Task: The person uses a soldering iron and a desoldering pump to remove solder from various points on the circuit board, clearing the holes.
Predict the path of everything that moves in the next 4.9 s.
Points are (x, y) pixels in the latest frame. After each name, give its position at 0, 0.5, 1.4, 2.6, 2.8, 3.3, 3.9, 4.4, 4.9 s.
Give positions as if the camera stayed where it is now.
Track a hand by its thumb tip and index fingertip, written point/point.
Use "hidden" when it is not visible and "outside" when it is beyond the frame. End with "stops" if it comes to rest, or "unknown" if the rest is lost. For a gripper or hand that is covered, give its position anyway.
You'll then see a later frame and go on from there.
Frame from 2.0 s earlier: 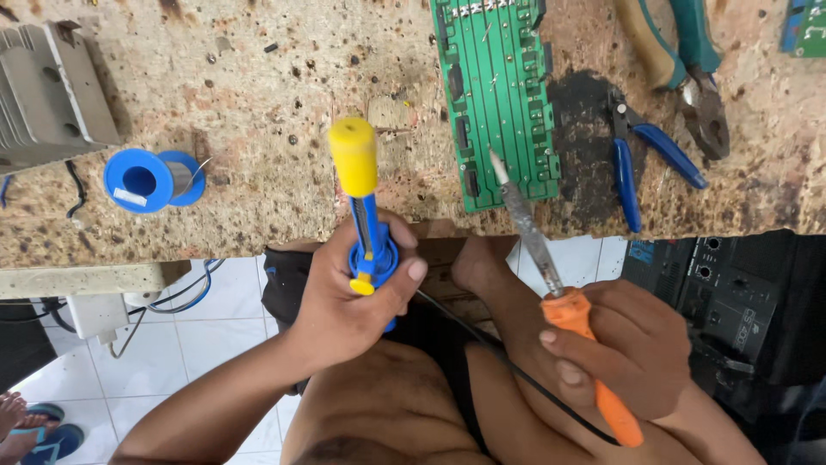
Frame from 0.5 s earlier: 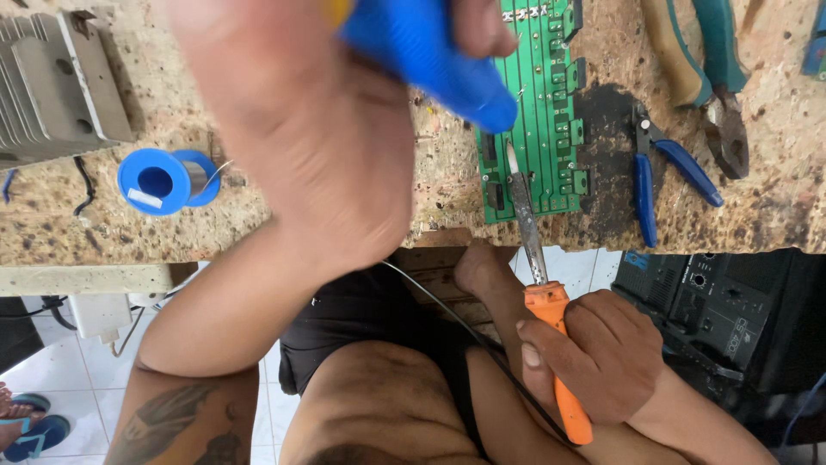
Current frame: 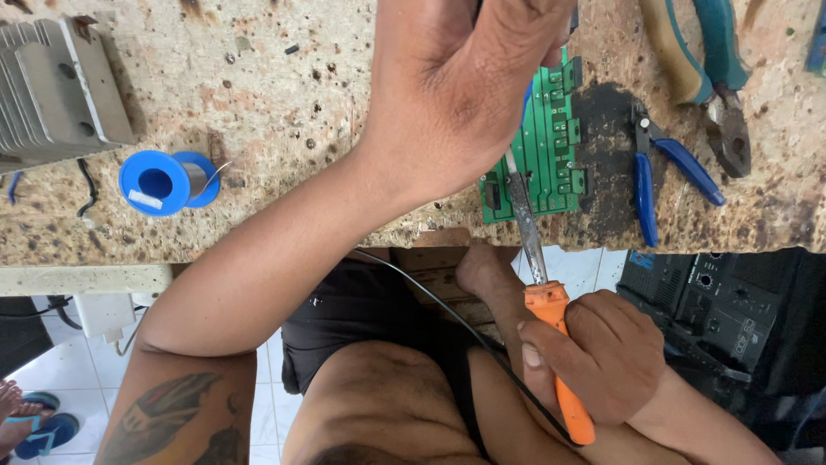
orange-handled soldering iron: (545, 292) (545, 287) (661, 149) (670, 165) (652, 138) (734, 167) (577, 334) (465, 348) (666, 323)
blue and yellow desoldering pump: (528, 93) (468, 109) (420, 121) (359, 251) (364, 240) (355, 315) (436, 373) (372, 361) (381, 350)
long green circuit board: (549, 116) (549, 116) (520, 30) (399, 144) (408, 141) (416, 144) stops
right hand: (538, 349)/(530, 330) (541, 346)/(532, 327) (569, 212)/(614, 195) (609, 210)/(641, 225) (602, 192)/(627, 195) (644, 245)/(669, 205) (619, 419)/(602, 404) (497, 412)/(449, 361) (709, 335)/(651, 342)

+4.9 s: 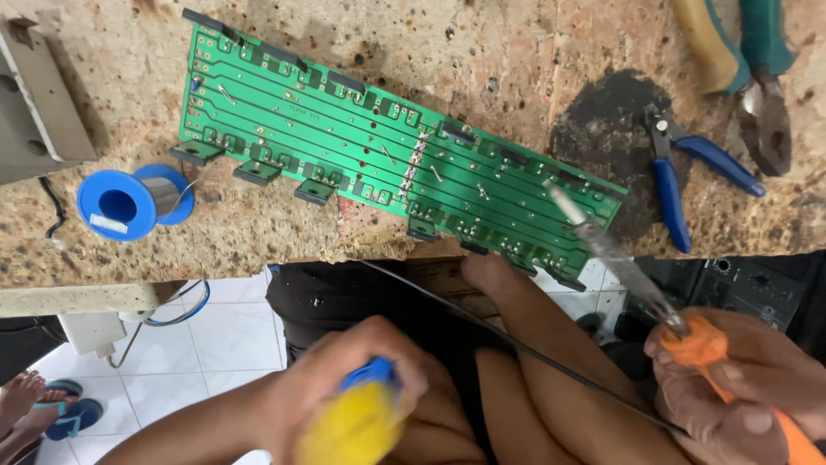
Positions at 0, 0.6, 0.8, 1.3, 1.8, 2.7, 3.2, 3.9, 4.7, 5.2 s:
orange-handled soldering iron: (684, 332) (650, 296) (648, 293) (647, 291) (647, 290) (637, 353) (483, 369) (679, 314) (646, 297) (650, 300)
blue and yellow desoldering pump: (368, 384) (60, 318) (106, 228) (210, 162) (248, 157) (439, 403) (369, 370) (374, 383) (210, 224) (238, 215)
left hand: (375, 447)/(412, 382) (119, 361)/(186, 352) unknown
right hand: (733, 348)/(667, 351) (723, 348)/(693, 324) (720, 342)/(690, 326) (719, 327)/(685, 315) (715, 331)/(679, 313) outside/(678, 435) (537, 452)/(497, 405) (674, 301)/(724, 351) (726, 324)/(730, 317) (712, 309)/(733, 326)

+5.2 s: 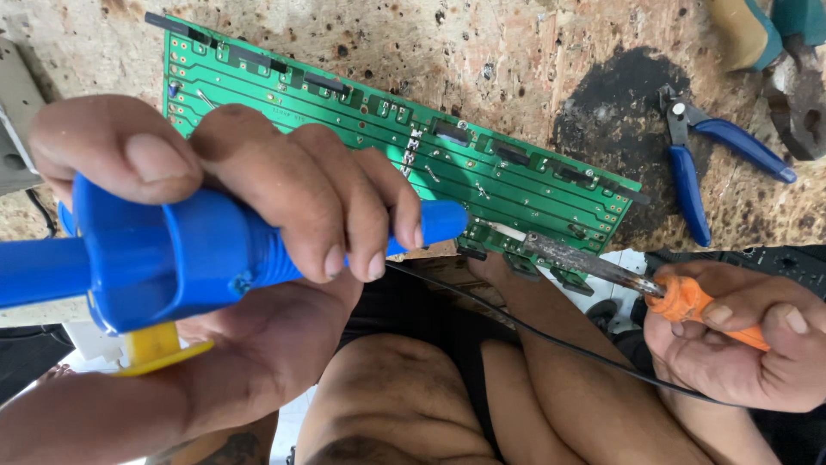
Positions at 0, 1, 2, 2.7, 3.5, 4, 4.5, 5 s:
orange-handled soldering iron: (665, 293) (663, 291) (662, 290) (660, 288) (657, 292) (688, 213) (722, 178) (620, 201)
blue and yellow desoldering pump: (148, 256) (148, 194) (181, 187) (248, 172) (272, 195) (309, 363) (400, 319) (468, 275)
right hand: (733, 303)/(757, 321) (660, 309)/(779, 312) (785, 300)/(729, 319) (779, 295)/(721, 314) (753, 308)/(710, 308) (554, 298)/(657, 279) (596, 288)/(698, 260) (597, 284)/(561, 228)

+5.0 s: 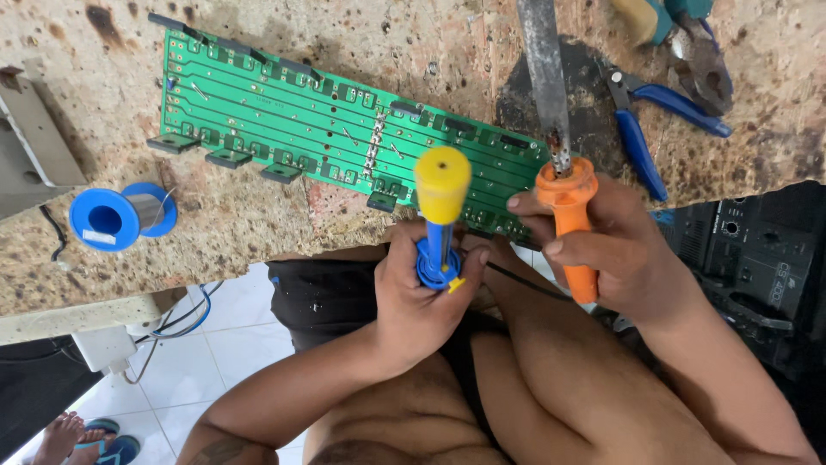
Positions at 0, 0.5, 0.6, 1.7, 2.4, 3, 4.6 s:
orange-handled soldering iron: (564, 174) (689, 184) (737, 168) (636, 141) (661, 158) (757, 174) (687, 127)
blue and yellow desoldering pump: (439, 256) (425, 249) (424, 249) (418, 252) (417, 245) (426, 251) (168, 199)
left hand: (478, 257)/(441, 244) (478, 245)/(440, 237) (472, 246)/(439, 232) (476, 226)/(431, 235) (482, 231)/(431, 231) (486, 235)/(452, 235) (220, 197)/(114, 88)
right hand: (554, 251)/(518, 206) (609, 276)/(584, 229) (653, 271)/(564, 223) (564, 194)/(608, 222) (558, 207)/(621, 233) (675, 265)/(606, 210) (565, 201)/(643, 204)

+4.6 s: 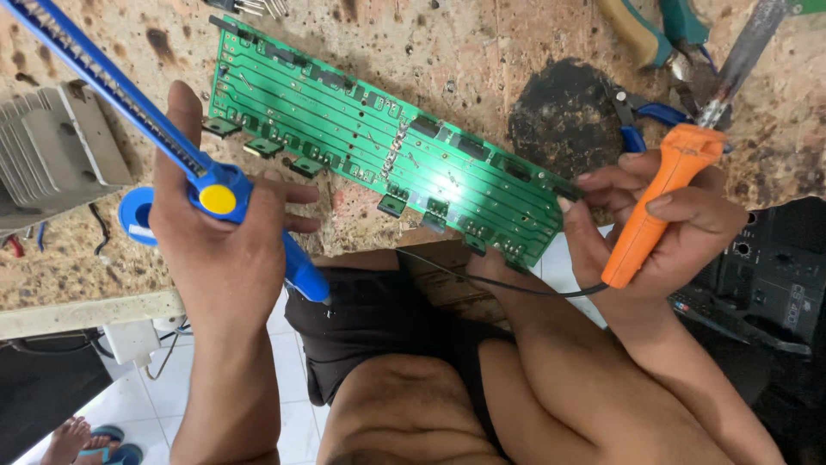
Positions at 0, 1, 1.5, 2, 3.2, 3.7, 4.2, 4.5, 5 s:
orange-handled soldering iron: (700, 136) (731, 76) (684, 212) (534, 289) (657, 207) (666, 192) (666, 195) (654, 188) (650, 186)
blue and yellow desoldering pump: (217, 187) (220, 221) (415, 359) (433, 351) (251, 312) (95, 163) (183, 88) (226, 82) (230, 103)
long green circuit board: (385, 146) (413, 128) stops
left hand: (262, 188)/(179, 86) (261, 223)/(230, 158) (417, 386)/(436, 323) (415, 351)/(445, 304) (229, 305)/(293, 307) (191, 285)/(88, 63) (142, 193)/(182, 29) (189, 178)/(226, 26) (187, 226)/(230, 40)
right hand: (581, 204)/(657, 206) (626, 148)/(683, 149) (670, 328)/(593, 270) (576, 415)/(558, 350) (736, 249)/(715, 235) (747, 227)/(719, 213) (747, 225)/(717, 213) (731, 219)/(708, 206) (720, 217)/(699, 205)

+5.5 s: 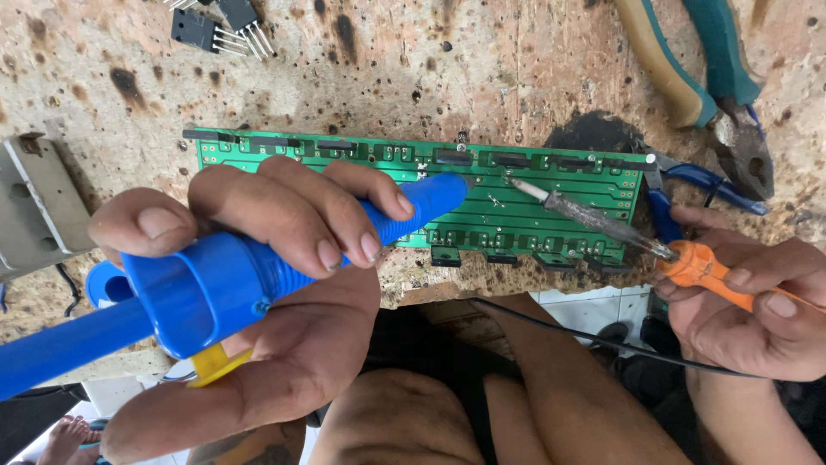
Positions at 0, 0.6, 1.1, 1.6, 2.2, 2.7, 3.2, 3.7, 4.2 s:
orange-handled soldering iron: (679, 257) (673, 257) (669, 250) (671, 244) (669, 241) (662, 240) (701, 249) (805, 292) (582, 407)
blue and yellow desoldering pump: (194, 294) (210, 289) (212, 291) (203, 292) (227, 284) (261, 297) outside (373, 435) (450, 411)
left hand: (136, 464)/(188, 229) (150, 443)/(206, 224) (145, 448)/(207, 230) (134, 442)/(202, 230) (160, 448)/(227, 224) (245, 451)/(275, 247) unknown
right hand: (768, 298)/(740, 283) (768, 290)/(735, 283) (769, 281)/(735, 271) (775, 262)/(737, 259) (768, 261)/(735, 256) (759, 262)/(722, 256) (796, 278)/(765, 272) (823, 379)/(750, 344) outside

